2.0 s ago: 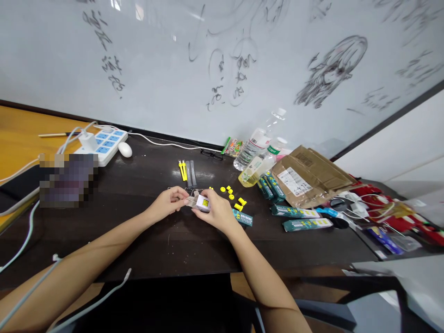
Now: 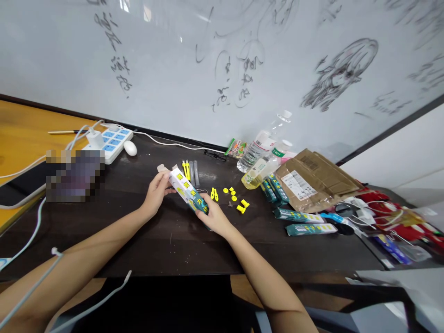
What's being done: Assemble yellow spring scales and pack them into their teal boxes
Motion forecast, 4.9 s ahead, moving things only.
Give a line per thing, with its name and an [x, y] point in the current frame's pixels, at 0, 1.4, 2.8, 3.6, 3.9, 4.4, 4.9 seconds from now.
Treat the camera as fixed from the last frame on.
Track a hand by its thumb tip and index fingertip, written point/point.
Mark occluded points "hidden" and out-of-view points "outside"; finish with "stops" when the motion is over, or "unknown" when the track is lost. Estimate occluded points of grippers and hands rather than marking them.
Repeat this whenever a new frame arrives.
teal and white box: [188, 190] [180, 197] [181, 189] stops
left hand: [168, 174]/[172, 175] [156, 170]/[158, 167] [157, 162]/[163, 165] [159, 165]/[165, 158] [162, 168]/[164, 159] [158, 163]/[169, 167] [160, 163]/[170, 161]
right hand: [196, 211]/[194, 198] [203, 232]/[190, 195] [188, 219]/[189, 199] [194, 213]/[193, 193] stops

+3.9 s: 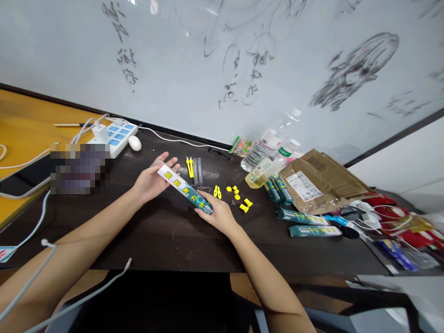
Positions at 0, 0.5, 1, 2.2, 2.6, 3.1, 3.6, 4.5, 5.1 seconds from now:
teal and white box: [185, 189] [185, 188] [186, 188] [190, 189] [189, 186] [211, 182] [209, 182] [210, 178] [291, 158]
left hand: [166, 164]/[169, 154] [162, 158]/[173, 163] [165, 159]/[174, 157] [172, 171]/[178, 156] [174, 169]/[166, 150] [200, 222]/[206, 187] [198, 217]/[203, 185] [201, 219]/[200, 189] [197, 208]/[199, 186]
right hand: [197, 210]/[197, 191] [197, 210]/[196, 192] [198, 211]/[196, 192] [203, 208]/[199, 190] [197, 208]/[197, 193] [209, 191]/[208, 190] [203, 200]/[206, 191] [198, 205]/[205, 187] [261, 184]/[274, 180]

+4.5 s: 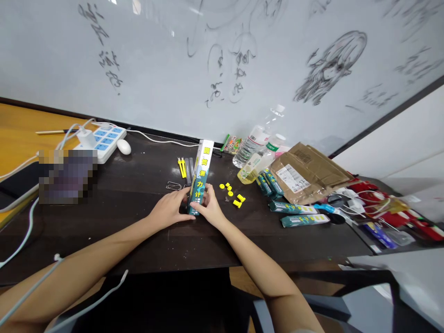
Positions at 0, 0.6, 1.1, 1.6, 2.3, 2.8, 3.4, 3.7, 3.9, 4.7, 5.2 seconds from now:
teal and white box: [201, 178] [275, 153] [274, 180] [266, 179] [264, 184] stops
yellow plastic rod: [180, 168] [180, 168] [180, 168] [180, 168] [180, 168] [180, 168] [178, 164] [178, 166] [175, 170] [183, 190] [185, 194]
left hand: [195, 218]/[193, 189] [191, 208]/[191, 186] [187, 201]/[190, 186] [186, 200]/[189, 188] [177, 192]/[179, 189] [172, 189]/[176, 184] [174, 191]/[178, 189] [173, 191]/[178, 188] [172, 189]/[179, 182] [180, 193]/[182, 191] [184, 196]/[185, 195]
right hand: [190, 205]/[197, 187] [250, 179]/[262, 175] [273, 184]/[279, 182] [263, 185]/[270, 177] [196, 193]/[193, 192] [205, 190]/[201, 187] [180, 170]/[180, 166] [179, 170]/[180, 169] [179, 176]/[181, 176] [230, 183]/[226, 181] [233, 186]/[228, 180]

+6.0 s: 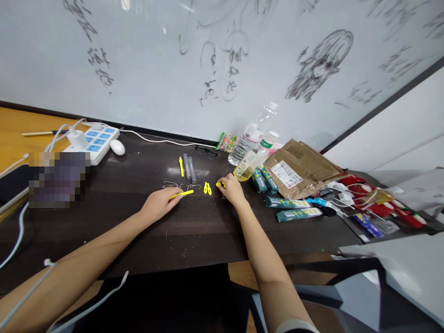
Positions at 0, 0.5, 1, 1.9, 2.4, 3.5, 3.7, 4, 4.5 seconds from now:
small round yellow cap: [219, 184] [197, 191] [195, 194] [187, 200] [184, 195] hidden hidden hidden hidden
small metal wire hook: [196, 187] [196, 187] [196, 187] [196, 187] [196, 187] [196, 187] [192, 187] [191, 197] [193, 204]
right hand: [219, 186]/[218, 183] [199, 195]/[197, 190] [195, 198]/[195, 194] [187, 205]/[188, 199] [189, 202]/[184, 194] [199, 191]/[195, 185] [198, 193]/[195, 188] [196, 196]/[196, 197] [199, 204]/[197, 203]

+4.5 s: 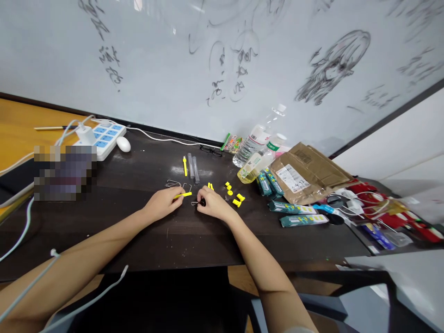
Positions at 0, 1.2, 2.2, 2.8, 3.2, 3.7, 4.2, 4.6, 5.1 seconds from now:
yellow plastic rod: [181, 195] [182, 204] [176, 194] [179, 199] [181, 205] [178, 198] [178, 197] [183, 194] [184, 196]
small metal wire hook: [196, 203] [192, 205] [193, 222] [190, 205] [192, 203] [190, 197] stops
left hand: [183, 197]/[183, 199] [188, 206]/[185, 207] [182, 195]/[178, 200] [190, 201]/[185, 204] [187, 206]/[184, 206] [185, 198]/[185, 201] stops
right hand: [201, 205]/[199, 203] [193, 206]/[193, 206] [202, 221]/[201, 221] [188, 207]/[189, 206] [186, 204]/[189, 202] [191, 196]/[196, 196] [192, 198]/[191, 200] stops

